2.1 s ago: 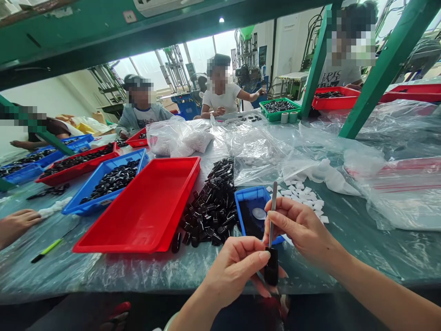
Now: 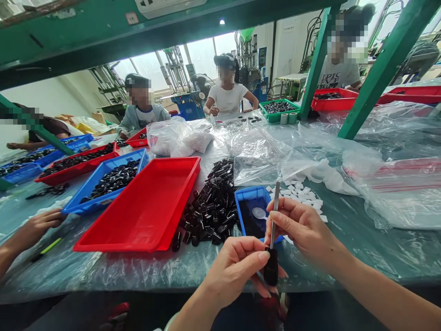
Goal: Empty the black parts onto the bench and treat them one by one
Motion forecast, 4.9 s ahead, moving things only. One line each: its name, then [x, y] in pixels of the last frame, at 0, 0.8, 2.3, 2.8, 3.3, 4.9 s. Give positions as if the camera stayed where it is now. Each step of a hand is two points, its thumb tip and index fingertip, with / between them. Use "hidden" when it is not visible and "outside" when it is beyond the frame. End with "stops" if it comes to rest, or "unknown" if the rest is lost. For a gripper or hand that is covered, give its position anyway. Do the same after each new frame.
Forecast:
small black plastic shell: [271, 267] [272, 266] [223, 225] [223, 226] [233, 223] [265, 265]
metal tweezers: [275, 215] [275, 214] hidden hidden hidden [350, 231]
left hand: [273, 251]/[273, 264] [273, 250]/[275, 261] [223, 227]/[228, 228] [221, 235]/[223, 232] [234, 216]/[240, 222] [270, 264]/[269, 263]

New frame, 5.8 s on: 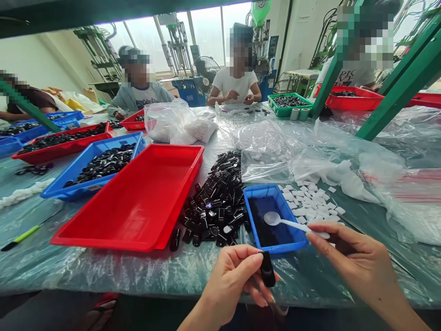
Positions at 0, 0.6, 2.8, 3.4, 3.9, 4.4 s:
small black plastic shell: [267, 268] [267, 272] [270, 278] [269, 273] [269, 273] [271, 276]
white plastic spoon: [296, 225] [282, 214] [292, 219] [294, 222] [300, 226] [324, 252]
left hand: [266, 253]/[271, 265] [275, 269]/[270, 266] [279, 282]/[278, 280] [277, 277]/[276, 277] [277, 277]/[276, 276] [277, 280]/[278, 273]
right hand: [310, 236]/[308, 230] [284, 213]/[279, 212] [302, 215]/[298, 217] [305, 220]/[297, 219] [315, 225]/[307, 223] [349, 248]/[336, 246]

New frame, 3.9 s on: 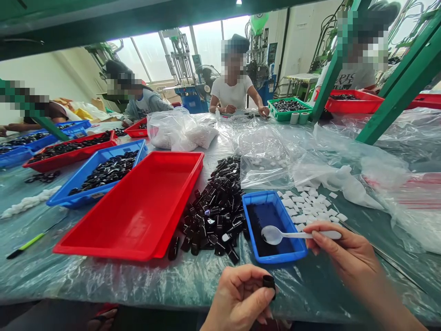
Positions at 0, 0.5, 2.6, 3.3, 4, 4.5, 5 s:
small black plastic shell: [269, 285] [271, 289] [273, 293] [278, 300] [281, 305] [283, 310] [286, 313]
white plastic spoon: [300, 235] [324, 263] [327, 260] [292, 238] stops
left hand: [276, 289]/[276, 288] [276, 293]/[277, 285] [280, 300]/[279, 292] [276, 304]/[288, 299] [279, 310]/[287, 305] [279, 310]/[285, 307] [280, 314]/[292, 309]
right hand: [314, 234]/[307, 232] [349, 261]/[336, 257] [348, 264]/[339, 256] [312, 243]/[309, 231] [342, 251]/[327, 238] [348, 252]/[332, 240] [350, 254]/[333, 242]

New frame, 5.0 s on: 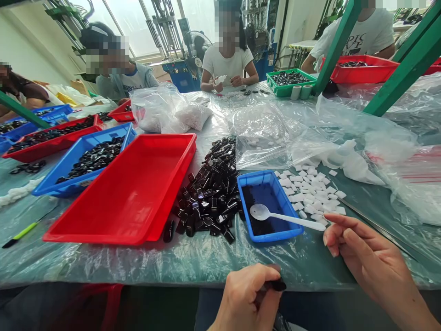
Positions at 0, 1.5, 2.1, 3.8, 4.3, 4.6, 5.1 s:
small black plastic shell: [278, 286] [281, 273] [274, 271] hidden hidden [278, 270] [281, 272]
translucent glue bottle: hidden hidden hidden hidden [329, 149] [356, 150] [333, 262]
left hand: [272, 286]/[283, 283] [281, 279]/[289, 272] [285, 277]/[289, 278] unknown
right hand: [344, 230]/[327, 219] [327, 227]/[321, 221] [300, 273]/[287, 276] [313, 276]/[296, 263] [327, 152]/[333, 150] [343, 154]/[348, 156] [350, 260]/[330, 246]

